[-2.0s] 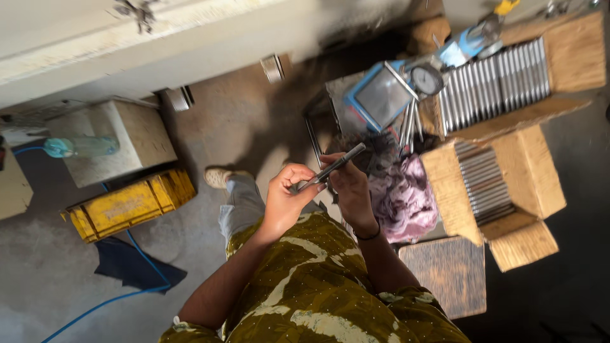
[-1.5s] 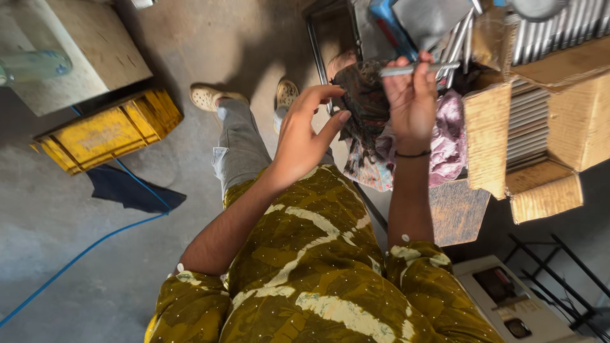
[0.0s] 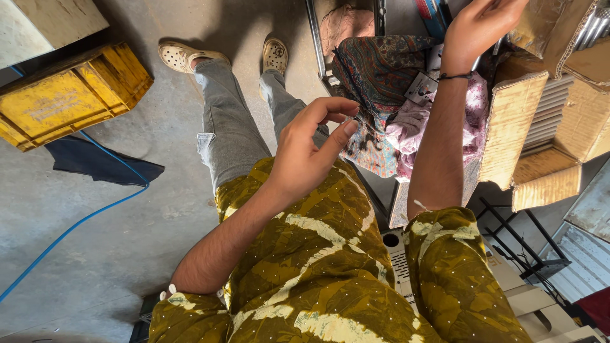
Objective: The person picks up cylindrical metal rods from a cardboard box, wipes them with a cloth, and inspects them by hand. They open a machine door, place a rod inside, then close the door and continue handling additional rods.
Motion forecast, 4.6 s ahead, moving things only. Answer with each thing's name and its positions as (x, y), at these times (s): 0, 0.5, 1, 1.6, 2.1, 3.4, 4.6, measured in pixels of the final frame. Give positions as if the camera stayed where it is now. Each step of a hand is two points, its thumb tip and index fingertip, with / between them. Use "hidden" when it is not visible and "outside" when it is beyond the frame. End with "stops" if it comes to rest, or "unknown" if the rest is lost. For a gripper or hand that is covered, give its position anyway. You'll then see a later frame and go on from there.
steel rod: hidden hidden hidden (456, 179) (446, 202) (424, 184) (485, 218)
small flat metal gauge: (420, 89) (420, 89) hidden hidden (432, 96) (431, 195) (440, 101)
left hand: (356, 126)/(353, 106) (356, 132)/(354, 110) (368, 133)/(367, 112) (412, 101)/(428, 84) (411, 101)/(433, 78) (439, 150)/(435, 163) (423, 93)/(433, 76)

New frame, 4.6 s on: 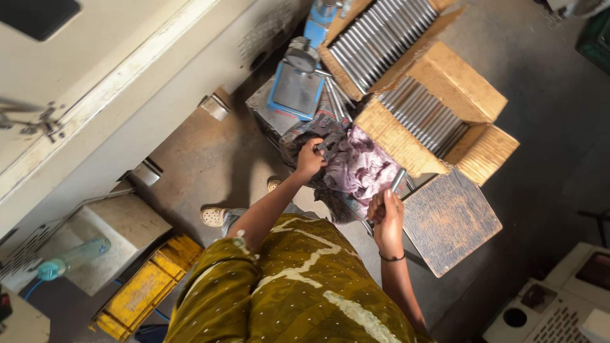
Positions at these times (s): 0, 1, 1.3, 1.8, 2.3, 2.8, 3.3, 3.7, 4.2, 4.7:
steel rod: (392, 191) (379, 183) (331, 183) (310, 191) (330, 193) (375, 190) (374, 183) (368, 125) (386, 27) (375, 49)
small dark metal gauge: hidden hidden (296, 164) (303, 186) (316, 188) (314, 137) hidden hidden hidden hidden
left hand: (324, 149)/(325, 137) (291, 155)/(294, 148) (285, 155)/(295, 162) (299, 170)/(306, 188) (316, 169)/(321, 183) (318, 136)/(319, 137) (319, 133)/(313, 151) (242, 155)/(236, 144) (299, 102)/(306, 98) (299, 87)/(310, 88)
right hand: (388, 192)/(381, 207) (376, 187)/(372, 198) (332, 188)/(330, 182) (315, 194)/(311, 187) (326, 200)/(325, 200) (374, 192)/(364, 192) (381, 178)/(368, 171) (372, 124)/(370, 120) (380, 33)/(386, 21) (375, 53)/(370, 45)

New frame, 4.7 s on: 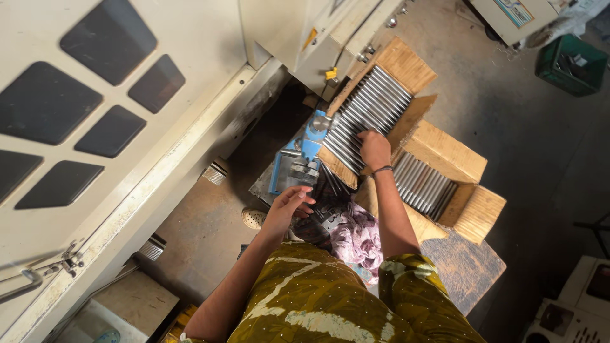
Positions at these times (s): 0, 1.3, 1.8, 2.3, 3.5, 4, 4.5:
steel rod: hidden hidden hidden (437, 189) (422, 312) (372, 266) (396, 276)
pink cloth: (358, 238) (358, 238) (358, 238) (358, 238) (380, 274) (364, 255) (371, 259)
left hand: (302, 193)/(311, 190) (360, 225)/(364, 223) (349, 215)/(354, 213) (341, 213)/(349, 211) (387, 283)/(394, 267) (367, 255)/(365, 249) (372, 254)/(373, 248)
right hand: (363, 140)/(357, 133) (393, 173)/(406, 179) (402, 167)/(414, 165) (437, 184)/(432, 183) (434, 290)/(406, 299) (374, 254)/(355, 255) (400, 266)/(380, 249)

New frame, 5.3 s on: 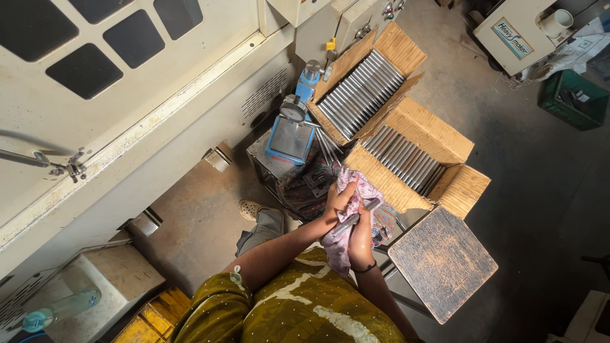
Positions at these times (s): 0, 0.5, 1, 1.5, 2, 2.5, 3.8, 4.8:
steel rod: (356, 217) (372, 226) (424, 229) (406, 206) (292, 216) (141, 281) outside outside
pink cloth: (348, 214) (352, 226) (348, 199) (341, 207) (341, 207) hidden hidden hidden
left hand: (355, 182)/(358, 186) (375, 196)/(367, 185) (362, 228)/(377, 198) (358, 191)/(363, 178) (258, 244)/(254, 229) (114, 337)/(90, 337) outside outside
right hand: (362, 205)/(352, 195) (379, 214)/(371, 203) (439, 227)/(412, 215) (412, 209)/(403, 202) (303, 219)/(292, 212) (168, 270)/(149, 270) outside outside

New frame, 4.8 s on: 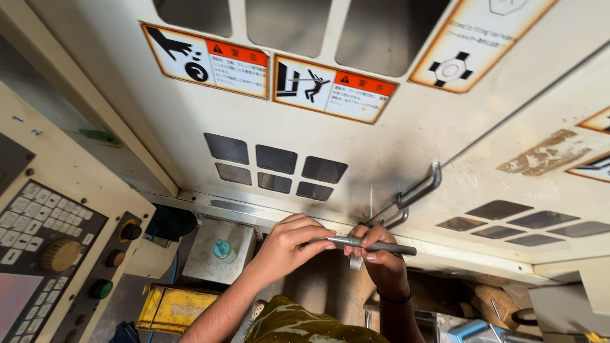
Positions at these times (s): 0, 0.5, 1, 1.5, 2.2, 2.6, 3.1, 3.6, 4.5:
steel rod: (372, 245) (384, 255) (400, 260) (398, 254) (385, 261) (389, 263) (377, 255) (386, 271) (389, 253)
left hand: (331, 248)/(331, 236) (340, 256)/(343, 244) (351, 254)/(366, 249) (350, 242)/(367, 244) (375, 270)/(388, 262) (376, 273)/(384, 263) (327, 231)/(340, 221) (347, 266)/(353, 253) (347, 257)/(355, 252)
right hand: (369, 255)/(365, 246) (383, 265)/(377, 255) (401, 274)/(397, 265) (401, 268)/(397, 259) (392, 248)/(391, 246) (394, 248)/(388, 245) (370, 262)/(366, 261) (386, 285)/(382, 288) (399, 258)/(382, 247)

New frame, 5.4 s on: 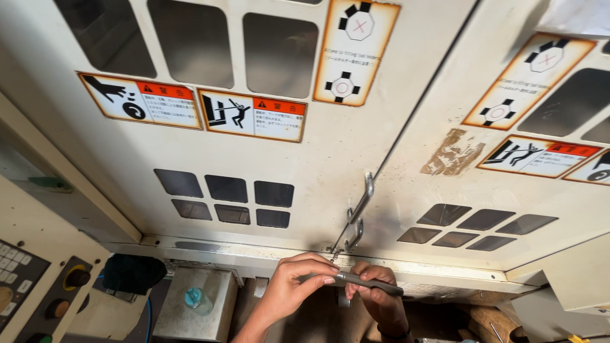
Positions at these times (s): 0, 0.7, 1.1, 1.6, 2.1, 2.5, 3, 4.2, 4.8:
steel rod: (367, 283) (402, 282) (393, 289) (436, 342) outside outside outside outside outside
left hand: (330, 280)/(335, 273) (356, 281)/(362, 273) (354, 291)/(356, 281) (385, 334)/(387, 327) outside outside outside outside outside
right hand: (376, 292)/(363, 278) (398, 288)/(401, 272) (403, 292)/(388, 271) outside/(427, 332) outside outside outside outside outside

